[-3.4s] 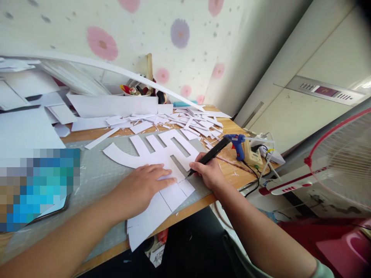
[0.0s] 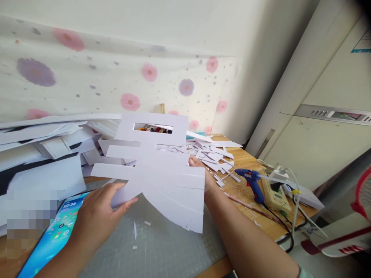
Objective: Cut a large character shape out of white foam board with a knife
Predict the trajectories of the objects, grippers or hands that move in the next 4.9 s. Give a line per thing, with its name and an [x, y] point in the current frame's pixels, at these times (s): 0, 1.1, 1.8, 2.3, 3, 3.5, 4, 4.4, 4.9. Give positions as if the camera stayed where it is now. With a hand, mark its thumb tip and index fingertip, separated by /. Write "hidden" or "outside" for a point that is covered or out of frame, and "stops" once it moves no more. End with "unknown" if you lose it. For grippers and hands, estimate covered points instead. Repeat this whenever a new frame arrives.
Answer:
white foam board character cutout: [155, 166] [150, 165] [149, 166] [150, 166] [146, 175] [145, 175] [142, 172] [151, 161] [122, 182]
small white foam offcut: hidden hidden hidden hidden [183, 169] [182, 171] [183, 171] [187, 165] [165, 184]
left hand: [133, 197]/[126, 187] [130, 194]/[123, 184] [129, 195]/[122, 186] [131, 195]/[123, 188] [137, 198]/[122, 193] [137, 196]/[119, 193] [115, 188]/[104, 181] [130, 198]/[136, 198] [113, 187]/[116, 179]

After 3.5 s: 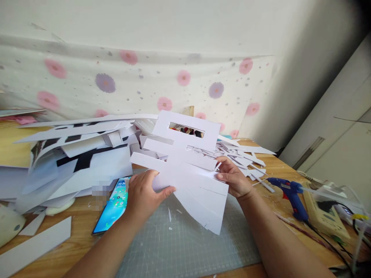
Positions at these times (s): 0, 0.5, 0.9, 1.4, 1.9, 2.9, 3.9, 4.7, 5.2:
white foam board character cutout: [181, 166] [179, 163] [186, 155] [164, 169] [163, 168] [155, 164] [160, 162] [159, 167] [165, 185]
small white foam offcut: [216, 168] [216, 167] [219, 162] [199, 176] [199, 179] [211, 168] hidden hidden hidden
narrow white foam strip: hidden hidden hidden hidden hidden [182, 175] [188, 178] [191, 179] hidden
left hand: [173, 183]/[159, 178] [159, 173]/[151, 166] [172, 182]/[174, 185] [158, 172]/[158, 166] [158, 173]/[159, 168] [152, 168]/[150, 163] [160, 171]/[153, 161] [158, 170]/[153, 164] [157, 175]/[158, 170]
right hand: [218, 176]/[217, 163] [210, 175]/[213, 170] [212, 167]/[216, 164] [192, 188]/[194, 182] [192, 191]/[195, 185] [204, 173]/[204, 166] [188, 192]/[196, 188] [187, 186]/[191, 179] [216, 176]/[205, 168]

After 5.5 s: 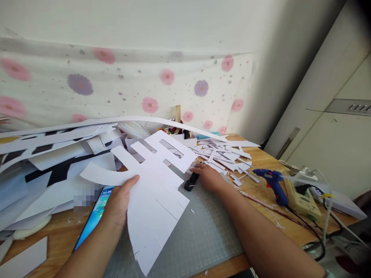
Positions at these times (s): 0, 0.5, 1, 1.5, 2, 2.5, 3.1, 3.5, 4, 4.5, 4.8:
white foam board character cutout: [152, 184] [157, 195] [175, 202] [176, 206] [174, 202] stops
black utility knife: [193, 178] [224, 157] [216, 161] [206, 171] [190, 195] [189, 196] [197, 210] [222, 246] [226, 247] [179, 206] [178, 204]
left hand: [141, 177]/[142, 171] [149, 181]/[152, 177] [165, 190]/[157, 199] [177, 221]/[180, 203] [175, 220]/[180, 203] [175, 220]/[179, 202] [176, 218]/[175, 198] [177, 217]/[174, 196] [177, 218]/[175, 198] [172, 217]/[175, 204] [173, 217]/[175, 203]
right hand: [204, 178]/[190, 172] [225, 161]/[223, 156] [204, 158]/[205, 154] [194, 172]/[200, 167] [186, 191]/[190, 187] [186, 192]/[189, 189] [191, 203]/[191, 197] [210, 229]/[209, 222] [215, 225]/[215, 220] [182, 197]/[183, 191] [182, 198]/[183, 190]

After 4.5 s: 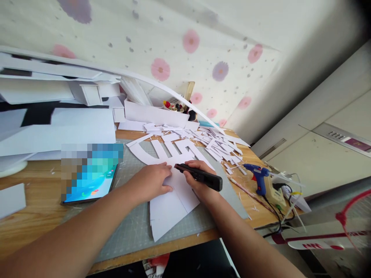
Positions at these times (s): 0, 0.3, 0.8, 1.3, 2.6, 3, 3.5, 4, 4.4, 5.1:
black utility knife: [199, 176] [199, 175] [197, 178] [209, 196] [240, 233] [213, 197] [197, 190] [196, 194] [197, 195] [195, 199]
left hand: [169, 188]/[171, 178] [169, 188]/[171, 178] [171, 187]/[170, 177] [173, 185]/[171, 174] [161, 177]/[163, 170] [161, 187]/[164, 169] [162, 189]/[164, 170] stops
right hand: [185, 172]/[188, 167] [184, 173]/[188, 166] [184, 176]/[186, 171] [194, 193]/[195, 187] [218, 225]/[222, 217] [195, 193]/[198, 185] [181, 188]/[183, 180] [180, 189]/[181, 183] stops

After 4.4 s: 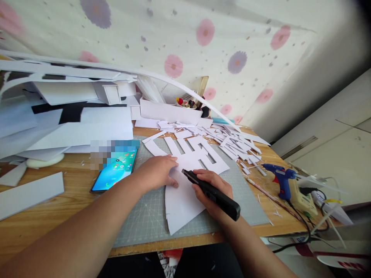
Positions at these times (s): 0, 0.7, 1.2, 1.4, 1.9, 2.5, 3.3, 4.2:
black utility knife: [212, 193] [211, 197] [230, 223] [250, 253] [264, 246] [222, 190] [220, 190] [220, 207]
left hand: [176, 185]/[178, 168] [177, 185]/[178, 167] [176, 184]/[177, 166] [175, 183]/[176, 165] [167, 196]/[178, 165] [185, 200]/[186, 169] stops
right hand: [195, 187]/[196, 181] [195, 188]/[194, 182] [209, 212]/[210, 204] [223, 234]/[226, 228] [233, 224]/[240, 220] [205, 180]/[208, 175] [203, 181]/[206, 176] [203, 193]/[205, 189]

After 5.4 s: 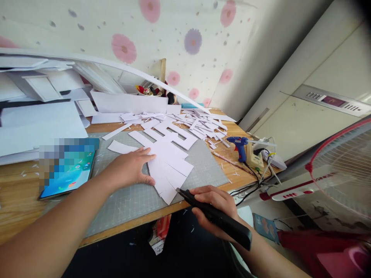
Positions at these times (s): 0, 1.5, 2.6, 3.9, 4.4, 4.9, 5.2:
white foam board character cutout: [162, 157] [162, 157] [162, 157] [157, 122] [140, 111] [146, 115] [151, 119]
black utility knife: [214, 216] [175, 171] [180, 186] [211, 179] stops
wedge-shaped white foam offcut: hidden hidden hidden [182, 144] [174, 135] [176, 141] [179, 145]
left hand: [157, 182]/[155, 155] [157, 185]/[158, 159] [156, 185]/[156, 157] [130, 137]/[128, 128] [125, 136]/[116, 118] [129, 137]/[121, 118] [132, 139]/[123, 118]
right hand: [198, 212]/[197, 202] [164, 168]/[167, 161] [170, 182]/[169, 176] [199, 149]/[194, 139] [186, 138]/[181, 127] [184, 146]/[182, 142] [187, 149]/[187, 146]

